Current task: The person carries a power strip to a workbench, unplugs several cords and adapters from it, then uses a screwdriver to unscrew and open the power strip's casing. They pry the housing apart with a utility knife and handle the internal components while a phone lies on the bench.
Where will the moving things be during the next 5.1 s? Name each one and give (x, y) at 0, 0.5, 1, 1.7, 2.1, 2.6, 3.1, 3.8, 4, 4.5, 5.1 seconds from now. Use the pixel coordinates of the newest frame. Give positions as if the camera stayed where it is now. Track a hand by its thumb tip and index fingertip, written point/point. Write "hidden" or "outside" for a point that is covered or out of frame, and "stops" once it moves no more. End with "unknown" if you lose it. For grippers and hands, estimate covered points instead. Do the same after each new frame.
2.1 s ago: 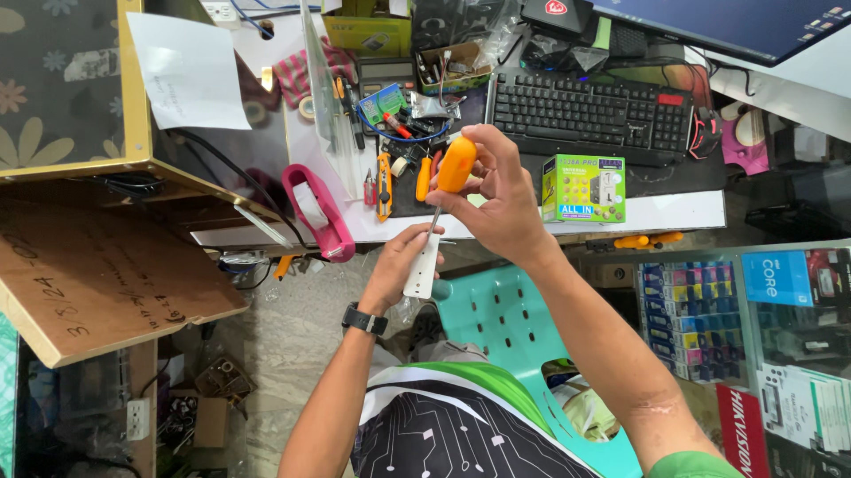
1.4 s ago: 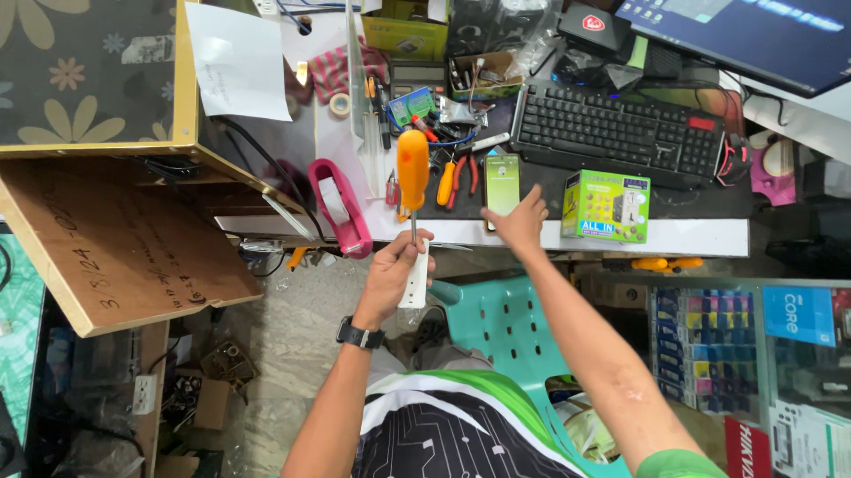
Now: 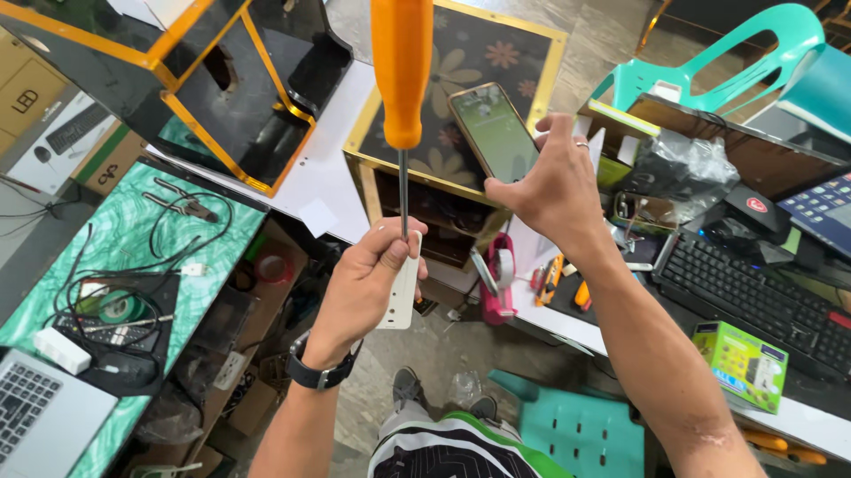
white power strip: (400, 283) (371, 242) (355, 220) (394, 136) (392, 129) (396, 128) (400, 130) (399, 127) (399, 133) stops
large orange-handled screwdriver: (402, 100) (405, 55) (327, 16) outside outside outside outside outside outside outside outside
left hand: (408, 241)/(426, 232) (381, 199)/(399, 198) (351, 184)/(371, 162) (388, 117)/(403, 102) (385, 98)/(396, 77) (399, 98)/(402, 86) (400, 101)/(405, 95) (401, 92)/(405, 70) (409, 87)/(415, 80) (419, 103)/(399, 97) (417, 99)/(404, 83)
right hand: (492, 186)/(545, 127) (443, 146)/(473, 67) (313, 41)/outside outside outside outside (375, 8)/outside outside (407, 3)/outside (395, 53)/(388, 1) (396, 53)/(382, 5)

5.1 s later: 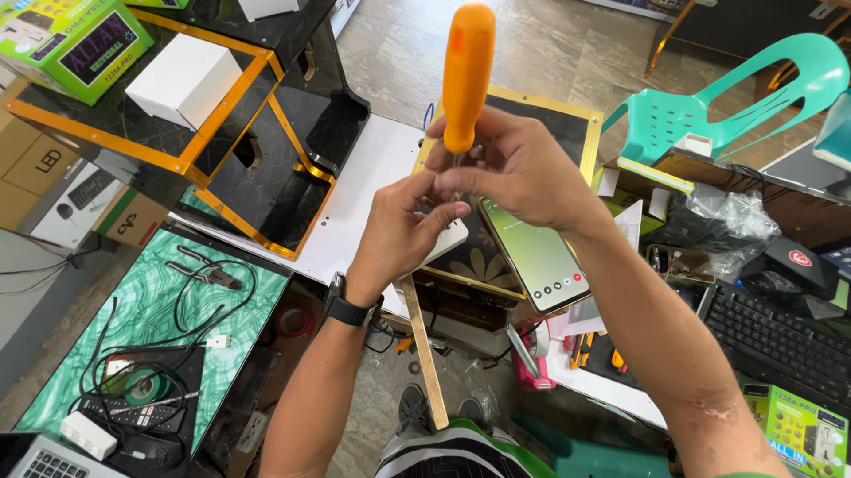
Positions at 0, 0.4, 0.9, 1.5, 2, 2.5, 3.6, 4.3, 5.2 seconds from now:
white power strip: (447, 238) (448, 238) (452, 234) (453, 234) (426, 239) (426, 239) (434, 238) (437, 238) (441, 239)
large orange-handled screwdriver: (464, 104) (451, 101) (470, 87) (506, 79) (593, 68) (574, 88) (407, 109) (394, 115) (394, 108)
left hand: (464, 207)/(449, 190) (473, 207)/(456, 191) (474, 200)/(471, 183) (451, 228)/(467, 184) (464, 180)/(467, 169) (450, 163)/(455, 151) (410, 259)/(413, 224) (411, 250)/(421, 219) (408, 249)/(423, 221)
right hand: (449, 178)/(433, 131) (455, 163)/(441, 115) (460, 152)/(455, 111) (498, 128)/(493, 76) (568, 105)/(588, 59) (548, 128)/(570, 73) (406, 166)/(403, 114) (397, 168)/(404, 107) (388, 167)/(397, 142)

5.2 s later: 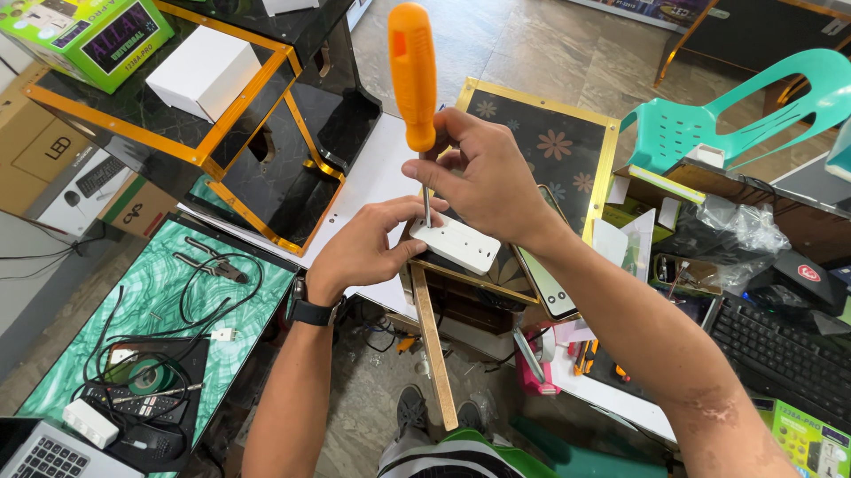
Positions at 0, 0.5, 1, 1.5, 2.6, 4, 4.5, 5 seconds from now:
white power strip: (455, 242) (455, 244) (455, 244) (464, 245) (468, 254) (438, 246) (445, 234) (456, 240)
large orange-handled screwdriver: (418, 109) (424, 113) (414, 121) (412, 120) (460, 98) (448, 102) (480, 126) (488, 114)
left hand: (423, 250)/(439, 223) (424, 247)/(440, 222) (424, 247)/(436, 225) (439, 197)/(440, 182) (485, 231)/(450, 196) (460, 256)/(435, 203) (431, 248)/(456, 213) (464, 220)/(470, 214)
right hand: (409, 168)/(419, 142) (414, 169)/(422, 144) (411, 173)/(417, 153) (415, 171)/(423, 161) (427, 99)/outside (460, 36)/outside (420, 122)/(468, 55) (460, 141)/(496, 85)

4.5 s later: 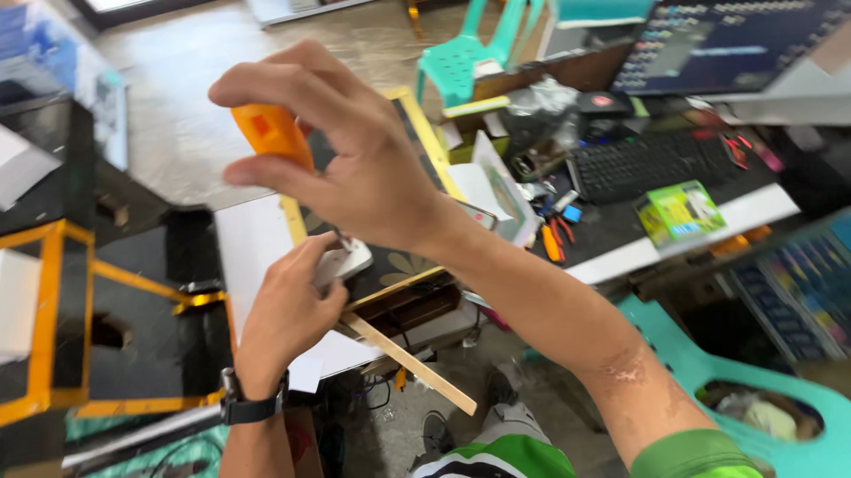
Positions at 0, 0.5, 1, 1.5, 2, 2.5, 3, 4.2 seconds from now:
white power strip: (342, 263) (354, 260) (354, 262) (358, 254) (355, 257) (357, 256) (356, 255) (364, 252)
large orange-handled screwdriver: (286, 153) (288, 140) (287, 142) (294, 135) (268, 138) (290, 124) (281, 127) (301, 119)
left hand: (339, 282)/(336, 239) (347, 239)/(348, 231) (347, 232)/(339, 230) (358, 234)/(346, 226) (354, 234)/(348, 227) (362, 234)/(345, 231) (351, 230)/(346, 218) (365, 250)/(342, 246)
right hand: (233, 185)/(225, 103) (284, 177)/(273, 113) (271, 209)/(278, 117) (309, 212)/(313, 161) (317, 201)/(305, 178) (321, 200)/(315, 162) (313, 209)/(306, 178) (336, 190)/(320, 173)

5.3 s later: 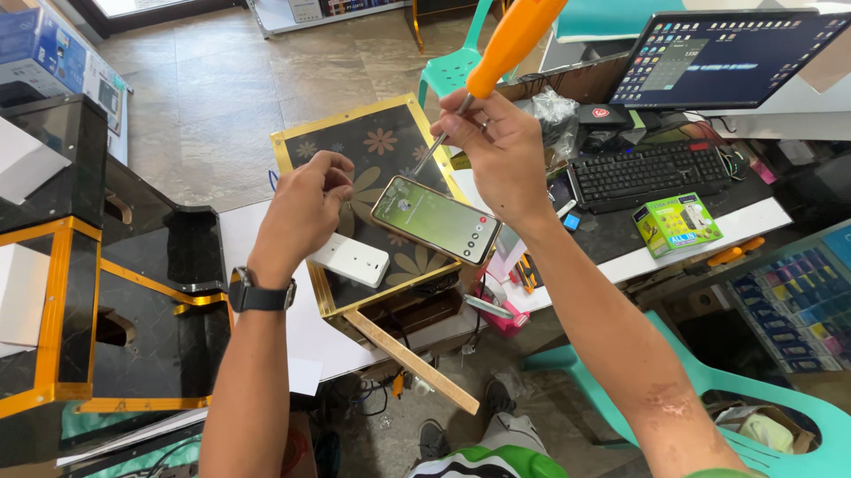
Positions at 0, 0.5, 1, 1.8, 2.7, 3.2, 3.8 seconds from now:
white power strip: (348, 259) (348, 259) (348, 259) (348, 259) (359, 263) (363, 248) (533, 265)
large orange-handled screwdriver: (484, 77) (506, 56) (500, 65) (482, 47) outside (556, 65) (580, 160)
left hand: (345, 187)/(347, 170) (349, 190)/(354, 177) (344, 191)/(351, 178) (332, 190)/(343, 176) (377, 287)/(373, 239) (398, 238)/(375, 216) (587, 251)/(547, 219)
right hand: (446, 118)/(442, 103) (460, 114)/(455, 103) (459, 123)/(454, 113) (454, 113)/(448, 105) (413, 57)/(397, 58) (529, 51)/(514, 64) (559, 166)/(558, 161)

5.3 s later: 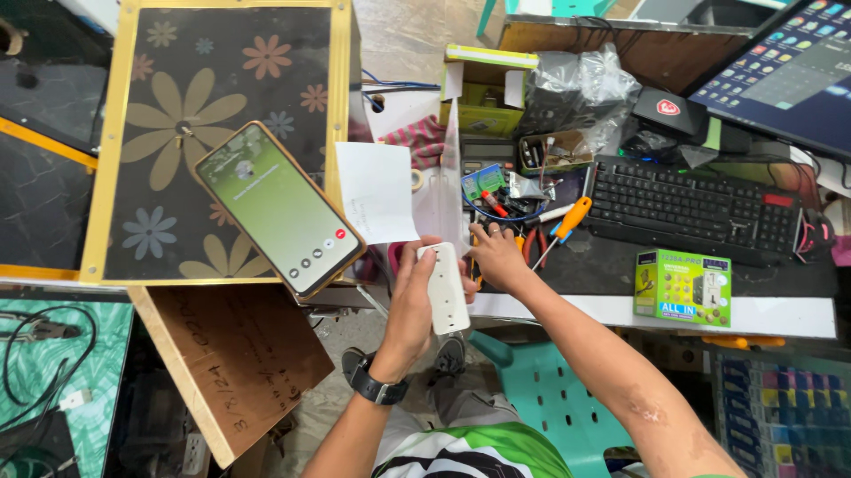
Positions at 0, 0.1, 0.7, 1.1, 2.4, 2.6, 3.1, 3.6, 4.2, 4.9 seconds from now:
white power strip: (445, 288) (449, 287) (449, 272) (444, 267) (457, 263) (456, 264) (455, 264) (468, 266) (497, 284) (302, 255)
orange utility knife: (476, 270) (476, 270) (511, 207) (541, 156) (529, 152) (535, 157) (545, 145) (538, 133) (569, 85) (393, 23)
left hand: (428, 252)/(443, 244) (424, 250)/(446, 241) (419, 239)/(441, 221) (403, 233)/(433, 214) (428, 217)/(455, 209) (431, 216)/(454, 210) (443, 211)/(463, 210) (448, 205)/(488, 215) (477, 211)/(510, 229) (201, 158)/(292, 183)
right hand: (483, 262)/(475, 257) (481, 262)/(477, 260) (483, 243)/(468, 225) (519, 169)/(531, 161) (499, 184)/(506, 153) (483, 203)/(493, 169) (481, 195)/(488, 178) (502, 178)/(503, 159) (551, 135)/(543, 128) (403, 90)/(393, 78)

